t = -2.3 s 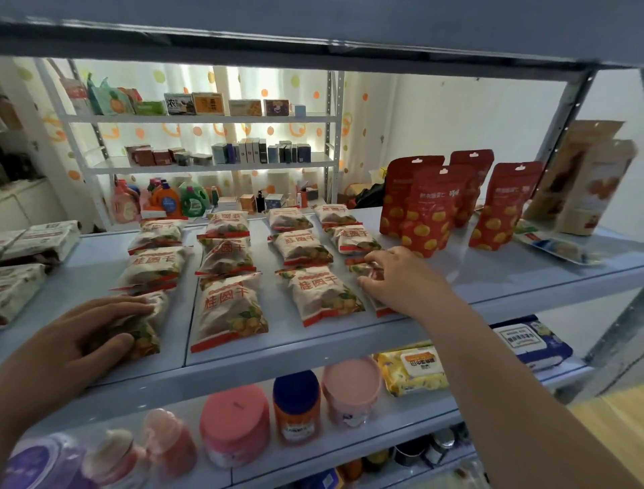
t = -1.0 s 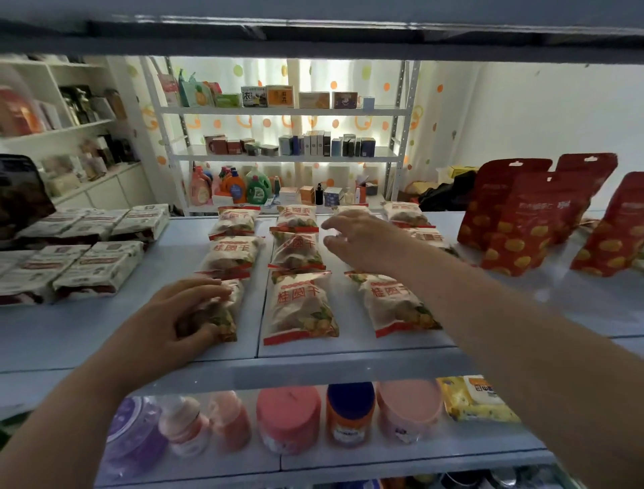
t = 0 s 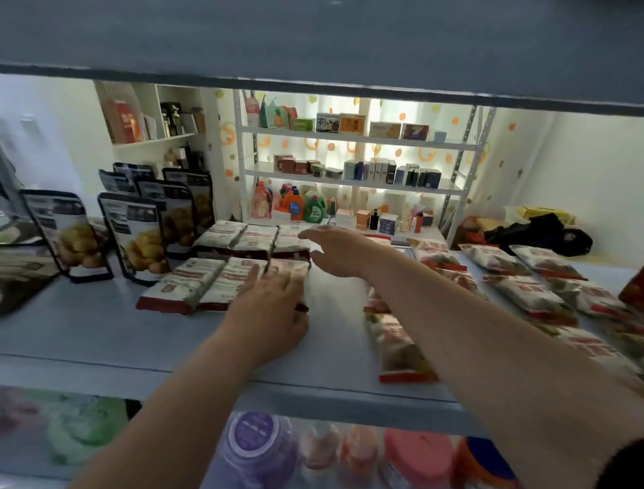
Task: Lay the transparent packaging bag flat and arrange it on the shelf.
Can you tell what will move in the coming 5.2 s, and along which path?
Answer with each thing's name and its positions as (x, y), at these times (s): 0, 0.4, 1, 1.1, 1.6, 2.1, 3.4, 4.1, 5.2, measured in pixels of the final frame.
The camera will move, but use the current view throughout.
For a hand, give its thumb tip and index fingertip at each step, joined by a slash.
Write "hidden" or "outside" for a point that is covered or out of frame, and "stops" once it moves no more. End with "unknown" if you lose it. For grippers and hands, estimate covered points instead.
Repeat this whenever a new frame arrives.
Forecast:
white snack packet with red ends: (289, 282) (287, 286) (317, 297) (318, 297) (328, 304) (323, 312) (323, 312) hidden (305, 297)
white snack packet with red ends: (292, 240) (293, 241) (322, 250) (327, 251) stops
white snack packet with red ends: (231, 283) (231, 283) (231, 283) (231, 283) (231, 283) (241, 283) (267, 293) (267, 293) (263, 288)
white snack packet with red ends: (256, 240) (256, 240) (256, 240) (256, 240) (256, 240) (255, 243) hidden hidden (292, 246)
white snack packet with red ends: (181, 284) (181, 284) (181, 284) (181, 284) (181, 284) (181, 284) (199, 282) (214, 275) (210, 279)
white snack packet with red ends: (220, 237) (220, 237) (220, 237) (220, 237) (220, 237) (220, 237) (216, 234) (217, 235) (246, 236)
left hand: (307, 311)/(304, 269) (295, 313)/(305, 284) (323, 317)/(337, 284) (323, 319)/(338, 283) (327, 329)/(341, 298) (246, 303)/(255, 255) (184, 316)/(195, 275) (200, 299)/(211, 271) (234, 314)/(249, 278)
right hand: (314, 251)/(301, 231) (296, 248)/(287, 240) (331, 257)/(315, 251) (336, 258)/(318, 253) (333, 261)/(318, 249) (272, 240)/(246, 230) (222, 246)/(216, 235) (216, 243)/(209, 233) (280, 290)/(298, 268)

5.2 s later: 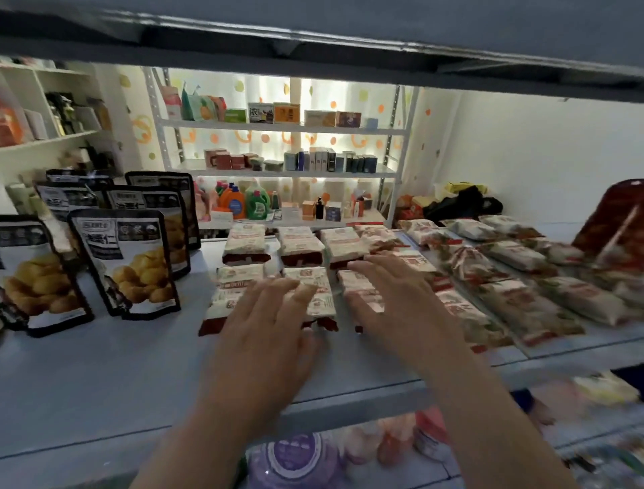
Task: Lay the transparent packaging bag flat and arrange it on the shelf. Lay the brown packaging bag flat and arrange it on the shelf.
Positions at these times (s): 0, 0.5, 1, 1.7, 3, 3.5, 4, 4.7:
white snack packet with red ends: (362, 294) (369, 292) (372, 288) (383, 274) stops
white snack packet with red ends: (310, 294) (308, 291) (309, 294) (303, 306) stops
black chestnut pouch: (128, 264) (128, 264) (128, 264) (128, 264) (128, 264) (128, 264) (134, 263) (162, 266)
black chestnut pouch: (38, 276) (38, 276) (38, 276) (38, 276) (38, 276) (38, 276) (17, 272) (69, 272)
black chestnut pouch: (156, 227) (156, 227) (156, 227) (156, 227) (167, 217) (181, 229) stops
black chestnut pouch: (169, 205) (169, 205) (169, 205) (169, 205) (185, 188) (198, 190) (186, 190) (186, 190)
left hand: (300, 329)/(303, 285) (343, 345)/(333, 306) (341, 345)/(336, 299) (233, 314)/(231, 258) (144, 192)/(167, 194) (146, 192)/(172, 184) (44, 229)/(52, 216) (64, 244)/(70, 232)
right hand: (348, 292)/(347, 266) (361, 322)/(358, 298) (359, 321)/(357, 289) (291, 295)/(289, 257) (193, 183)/(187, 183) (201, 181)/(197, 177) (131, 221)/(143, 222) (163, 225)/(161, 220)

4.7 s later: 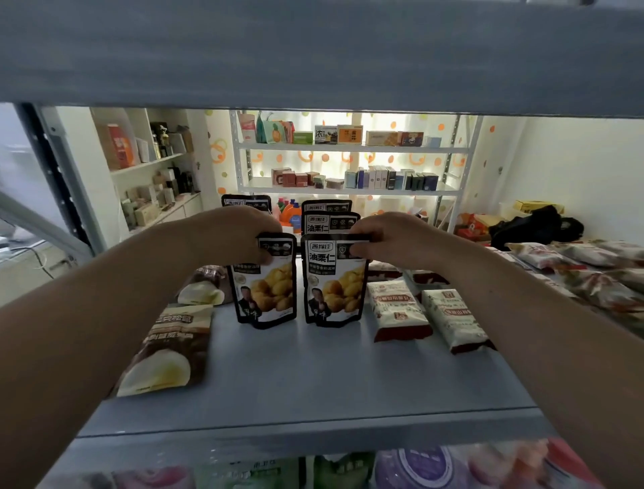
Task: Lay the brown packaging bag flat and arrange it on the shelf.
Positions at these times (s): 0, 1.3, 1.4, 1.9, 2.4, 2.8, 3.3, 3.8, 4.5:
black chestnut pouch: (265, 235) (265, 235) (249, 233) (249, 237) (263, 239) stops
black chestnut pouch: (247, 204) (247, 204) (247, 204) (262, 208) (274, 209) (275, 210) (270, 209) (273, 208) (266, 212)
left hand: (273, 259)/(279, 249) (224, 214)/(228, 197) (226, 216)/(232, 195) (237, 214)/(238, 217) (249, 221)/(259, 217) (249, 227)/(259, 223) (245, 230)/(257, 219) (247, 225)/(260, 215) (220, 209)/(220, 169)
right hand: (349, 246)/(344, 241) (279, 191)/(276, 191) (268, 188)/(265, 184) (265, 199)/(268, 198) (278, 200)/(277, 202) (279, 201)/(278, 202) (287, 205)/(279, 204) (290, 202)/(281, 202) (259, 216)/(257, 169)

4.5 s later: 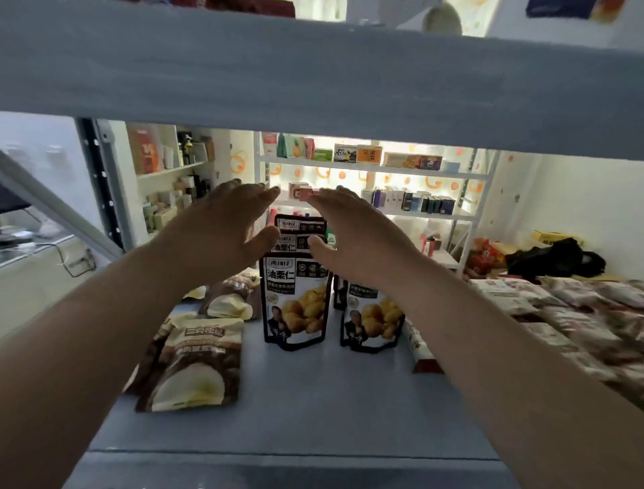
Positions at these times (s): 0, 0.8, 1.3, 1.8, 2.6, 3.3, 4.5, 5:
brown and cream snack bag: (195, 364) (195, 367) (206, 365) (219, 369) (213, 372) (218, 375) stops
brown and cream snack bag: (151, 353) (131, 356) (149, 348) (154, 352) (160, 362) (151, 369) stops
brown and cream snack bag: (231, 297) (231, 297) (231, 297) (231, 297) (231, 297) (231, 284) (232, 276) (239, 277)
brown and cream snack bag: hidden (138, 283) (138, 283) (138, 283) (138, 283) (138, 283) (131, 270) (142, 277)
left hand: (274, 228)/(272, 187) (133, 397)/(133, 347) (122, 395)/(140, 353) (124, 395)/(147, 340) (121, 355)/(143, 315) (188, 301)/(207, 280) (167, 276)/(167, 266) (151, 284)/(156, 278)
right hand: (309, 237)/(309, 189) (183, 394)/(197, 336) (171, 402)/(196, 351) (174, 409)/(185, 354) (158, 350)/(166, 304) (213, 306)/(218, 290) (189, 293)/(188, 273) (186, 302)/(181, 287)

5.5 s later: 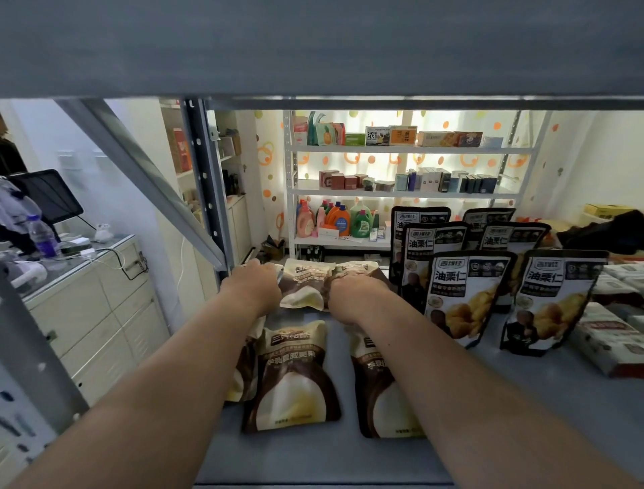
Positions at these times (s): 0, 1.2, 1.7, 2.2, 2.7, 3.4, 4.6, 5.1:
black chestnut pouch: (417, 222) (417, 222) (417, 222) (417, 222) (430, 218) (421, 221) stops
brown and cream snack bag: (387, 385) (387, 385) (387, 385) (387, 385) (387, 385) (387, 385) (402, 381) (382, 407)
brown and cream snack bag: (292, 377) (292, 377) (292, 377) (292, 377) (292, 377) hidden (299, 364) (295, 374)
brown and cream snack bag: (243, 365) (243, 365) (243, 365) (243, 365) (243, 365) (243, 365) (243, 365) (210, 363)
brown and cream snack bag: (260, 277) (242, 288) stops
left hand: (273, 284)/(268, 273) (461, 284)/(475, 264) (483, 254)/(477, 249) (424, 238)/(429, 228) (442, 217)/(428, 218) (418, 217)/(421, 210) (339, 394)/(330, 345) (245, 374)/(245, 343)
right hand: (347, 302)/(343, 297) (602, 272)/(601, 232) (591, 254)/(581, 248) (527, 232)/(511, 226) (522, 206)/(514, 209) (509, 208)/(496, 210) (388, 409)/(371, 363) (286, 400)/(280, 349)

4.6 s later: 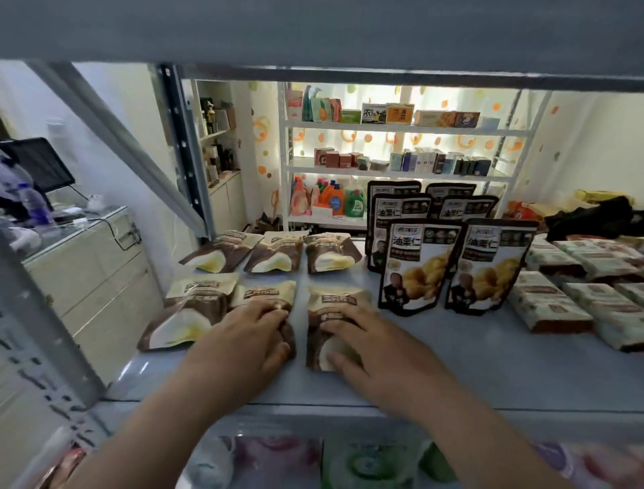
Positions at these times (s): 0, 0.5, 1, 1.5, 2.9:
brown and cream snack bag: (339, 325) (311, 338) (311, 338) (311, 338) (326, 332)
brown and cream snack bag: (187, 313) (179, 310) (156, 308) (212, 325) (174, 321)
brown and cream snack bag: (276, 252) (276, 252) (276, 252) (273, 253) (258, 257)
brown and cream snack bag: (220, 252) (220, 252) (220, 252) (223, 248) (196, 258)
left hand: (291, 339)/(289, 300) (211, 321)/(214, 297) (209, 306)/(209, 291) (230, 265)/(226, 250) (229, 328)/(238, 296)
right hand: (328, 348)/(321, 314) (241, 340)/(241, 300) (244, 288)/(246, 273) (269, 272)/(266, 263) (272, 320)/(279, 287)

